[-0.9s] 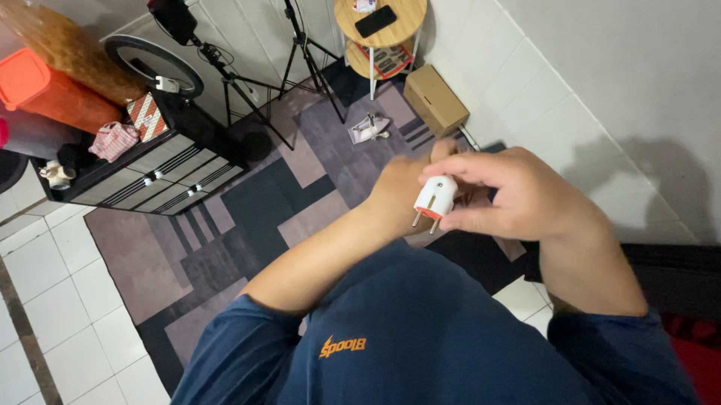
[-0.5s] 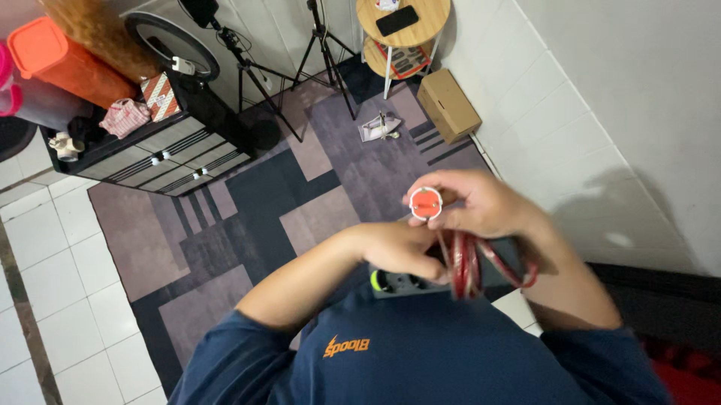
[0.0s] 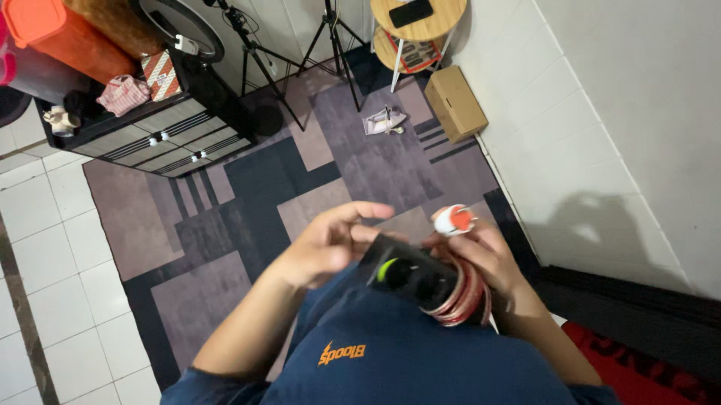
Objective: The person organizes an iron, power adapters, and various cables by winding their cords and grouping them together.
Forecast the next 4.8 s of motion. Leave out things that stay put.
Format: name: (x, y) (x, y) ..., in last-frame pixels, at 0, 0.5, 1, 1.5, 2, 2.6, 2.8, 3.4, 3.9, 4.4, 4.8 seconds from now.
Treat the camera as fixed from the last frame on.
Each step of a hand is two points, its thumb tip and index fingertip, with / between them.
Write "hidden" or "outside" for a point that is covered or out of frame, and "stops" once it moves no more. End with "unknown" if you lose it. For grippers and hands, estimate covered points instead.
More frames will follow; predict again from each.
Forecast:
black power strip with red cord and white plug: (431, 282) (428, 211) (431, 192) (442, 183) (464, 196) (452, 191) (466, 208) (472, 203) (404, 126) (419, 79) (384, 19)
left hand: (372, 274)/(400, 227) (423, 247)/(434, 190) (423, 217)/(432, 170) (436, 218)/(436, 155) (450, 234)/(463, 174) (450, 205)/(447, 182) (448, 207)/(439, 186) (422, 198)/(428, 188) (393, 149)/(396, 139) (366, 102)/(361, 100) (341, 36)/(340, 40)
right hand: (454, 239)/(437, 220) (488, 160)/(477, 154) (529, 177)/(515, 154) (469, 193)/(484, 165) (508, 210)/(513, 126) (529, 210)/(480, 173) (488, 243)/(475, 197) (462, 243)/(464, 195) (420, 175)/(424, 141) (430, 127)/(433, 111) (405, 75)/(404, 38)

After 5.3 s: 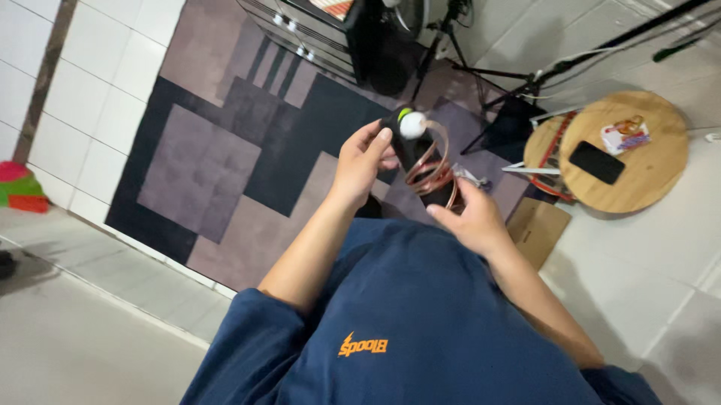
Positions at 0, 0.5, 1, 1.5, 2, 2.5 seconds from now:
black power strip with red cord and white plug: (422, 161) outside outside outside outside outside
left hand: (386, 134)/(391, 122) (295, 46)/(300, 46) (221, 36)/(223, 42) outside (249, 25)/(253, 31) (345, 73)/(347, 75)
right hand: (432, 208)/(441, 176) (340, 46)/(339, 62) (339, 9)/(356, 21) outside/(342, 5) (324, 108)/(349, 114) (375, 201)/(387, 216)

